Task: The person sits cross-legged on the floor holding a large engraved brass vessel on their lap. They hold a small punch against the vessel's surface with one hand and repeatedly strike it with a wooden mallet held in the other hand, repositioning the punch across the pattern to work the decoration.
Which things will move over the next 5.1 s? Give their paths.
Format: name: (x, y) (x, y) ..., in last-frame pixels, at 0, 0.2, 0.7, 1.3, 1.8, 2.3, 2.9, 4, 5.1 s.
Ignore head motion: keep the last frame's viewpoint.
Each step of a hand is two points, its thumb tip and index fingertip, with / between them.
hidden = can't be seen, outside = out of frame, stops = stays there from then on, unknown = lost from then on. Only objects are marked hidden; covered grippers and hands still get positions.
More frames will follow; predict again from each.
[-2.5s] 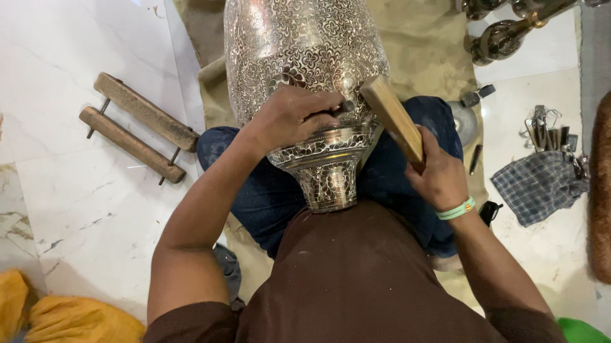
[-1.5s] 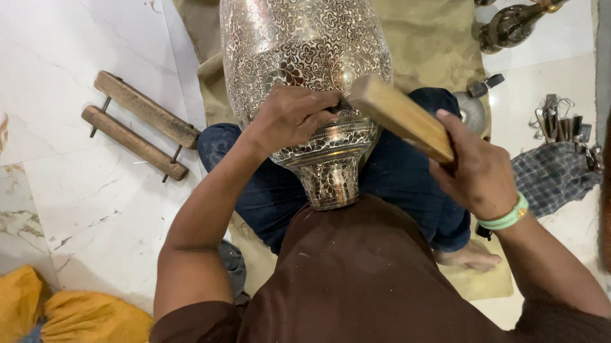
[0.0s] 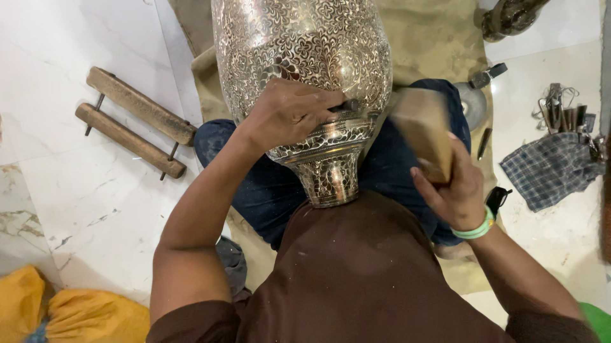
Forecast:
wooden mallet: (426, 135) (456, 145) (474, 125) (417, 77) (481, 7) (383, 79) (415, 61) (404, 80) (379, 58)
small metal punch: (347, 105) (349, 109) (218, 110) (299, 91) (298, 94) (301, 105) (308, 100) (307, 98) (296, 98)
left hand: (334, 115)/(343, 99) (331, 117)/(342, 104) (225, 113)/(215, 101) (310, 110)/(294, 101) (312, 114)/(296, 101) (315, 115)/(304, 95) (315, 116)/(306, 96) (313, 116)/(305, 92) (305, 116)/(295, 104)
right hand: (417, 170)/(446, 129) (419, 159)/(449, 127) (417, 147)/(443, 123) (413, 110)/(431, 74) (411, 97)/(402, 37) (435, 104)/(416, 47) (430, 109)/(429, 42) (440, 127)/(429, 60) (426, 102)/(417, 53)

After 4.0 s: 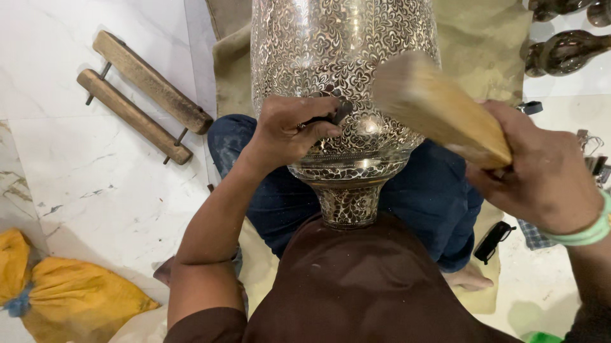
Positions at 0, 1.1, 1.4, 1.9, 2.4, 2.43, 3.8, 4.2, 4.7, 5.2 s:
wooden mallet: (444, 112) (422, 83) (412, 108) (415, 116) (446, 125) (445, 111) (499, 88) (421, 99) (485, 169) hidden
small metal punch: (338, 112) (326, 109) (317, 117) (321, 117) (328, 115) (328, 116) (323, 101) (329, 105) (223, 80) hidden
left hand: (341, 131)/(338, 107) (332, 130)/(324, 117) (337, 129)/(326, 115) (333, 132)/(328, 109) (331, 130)/(331, 109) (332, 130)/(331, 109) (326, 119)/(320, 106) (326, 126)/(322, 110) (231, 63)/(222, 50) (278, 11)/(303, 2)
right hand: (470, 167)/(478, 100) (461, 138)/(465, 89) (476, 137)/(466, 79) (470, 157)/(459, 105) (449, 158)/(471, 94) (458, 158)/(468, 98) (441, 162)/(459, 102) (464, 151)/(467, 94) (458, 173)/(485, 173) (447, 95)/(470, 58)

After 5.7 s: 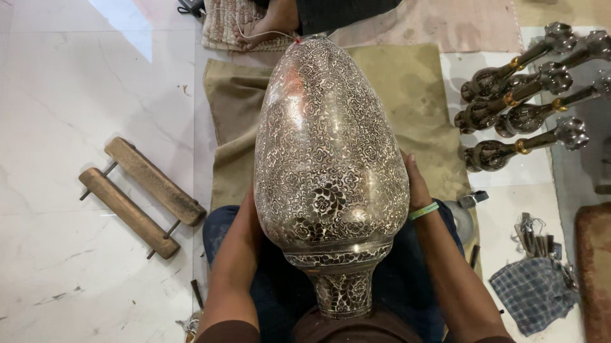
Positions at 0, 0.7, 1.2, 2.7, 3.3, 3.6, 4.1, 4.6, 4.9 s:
wooden mallet: hidden hidden (454, 287) (422, 232) (463, 219) (451, 214) (500, 237) (414, 241) (458, 243)
small metal punch: hidden hidden (231, 199) (373, 231) (367, 221) (369, 223) (368, 226) (360, 222) (368, 224)
left hand: (283, 122)/(306, 118) (266, 118)/(288, 110) (245, 201)/(245, 189) (359, 240)/(380, 227) (352, 232)/(372, 209) (355, 233)/(371, 216) stops
right hand: (409, 128)/(372, 117) (392, 138)/(369, 129) (459, 250)/(470, 247) (411, 260)/(436, 242) (421, 264)/(444, 244) (428, 252)/(450, 233) (431, 253)/(444, 248) (441, 278)/(446, 250) (435, 274)/(461, 243)

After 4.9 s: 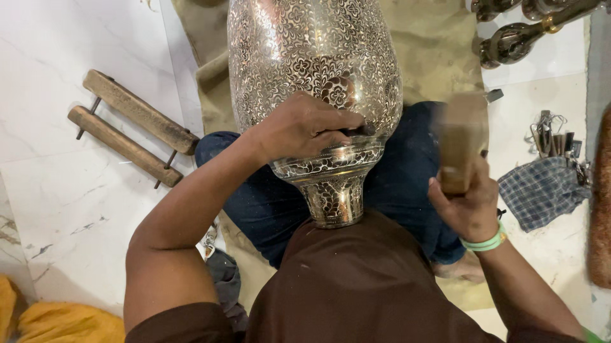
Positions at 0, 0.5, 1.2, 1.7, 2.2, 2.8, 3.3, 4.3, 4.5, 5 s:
wooden mallet: (461, 143) (470, 150) (434, 156) (511, 152) (405, 136) (483, 133) (410, 143) (398, 152) (406, 153) (506, 137)
small metal punch: (362, 131) (361, 132) (357, 137) (355, 126) (342, 124) (341, 127) (342, 128) (342, 131) (347, 130) (343, 119)
left hand: (349, 142)/(362, 121) (343, 145)/(358, 124) (338, 144)/(355, 126) (342, 140)/(354, 118) (337, 141)/(347, 118) (337, 142)/(342, 120) (336, 143)/(341, 123) (338, 141)/(344, 122) (338, 142)/(345, 123) (335, 137)/(343, 114)
right hand: (435, 177)/(465, 143) (432, 177)/(464, 149) (422, 185)/(449, 149) (420, 178)/(453, 146) (412, 183)/(432, 145) (431, 168)/(446, 150) (433, 181)/(440, 136) (428, 189)/(428, 144) (423, 186)/(432, 144) (423, 167)/(439, 145)

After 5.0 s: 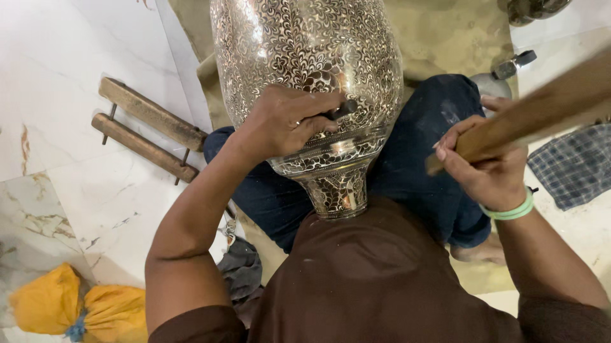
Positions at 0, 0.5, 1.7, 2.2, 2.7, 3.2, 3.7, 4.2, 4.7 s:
wooden mallet: (530, 112) (414, 100) (468, 70) (421, 105) (436, 99) (484, 88) (479, 53) (417, 98) (519, 74)
small metal punch: (342, 109) (327, 102) (337, 104) (336, 109) (345, 105) (349, 108) (346, 97) (337, 109) (346, 100)
left hand: (336, 128)/(342, 104) (333, 126)/(334, 108) (340, 125)/(338, 101) (341, 125)/(340, 99) (346, 125)/(346, 100) (346, 126)/(347, 105) (344, 119)/(342, 96) (342, 121)/(338, 97) (345, 124)/(342, 96)
right hand: (435, 149)/(452, 125) (446, 147)/(451, 94) (458, 133)/(460, 75) (470, 134)/(458, 89) (463, 141)/(462, 87) (461, 140)/(482, 82) (454, 129)/(465, 97) (481, 128)/(454, 79) (448, 108)/(493, 31)

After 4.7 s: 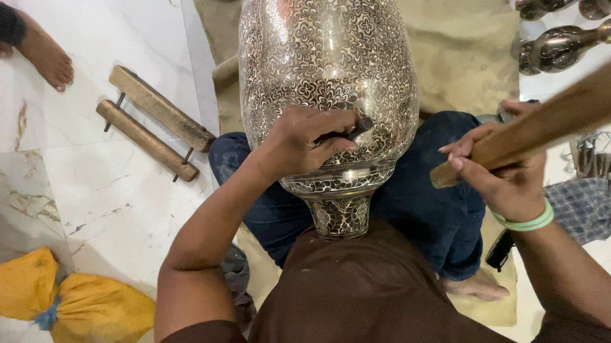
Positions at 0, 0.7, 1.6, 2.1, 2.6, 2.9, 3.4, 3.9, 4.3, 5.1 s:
wooden mallet: (530, 129) (433, 130) (518, 108) (450, 137) (433, 141) (489, 136) (522, 69) (399, 121) (408, 86) (434, 56)
small metal punch: (360, 126) (355, 127) (365, 126) (366, 128) (363, 130) (322, 118) (342, 120) (328, 135) (343, 124) (345, 120)
left hand: (355, 149)/(357, 122) (357, 144)/(359, 119) (359, 144)/(363, 121) (357, 143)/(365, 122) (351, 142)/(356, 125) (334, 138)/(327, 114) (341, 141)/(341, 117) (341, 145)/(338, 125) (343, 146)/(340, 121) (349, 141)/(343, 122)
right hand: (459, 149)/(510, 84) (485, 169)/(474, 122) (462, 169)/(487, 130) (466, 171)/(480, 123) (466, 183)/(468, 137) (430, 157)/(460, 136) (439, 146)/(454, 102) (460, 158)/(451, 111) (450, 141)/(457, 93) (444, 135)/(453, 71)

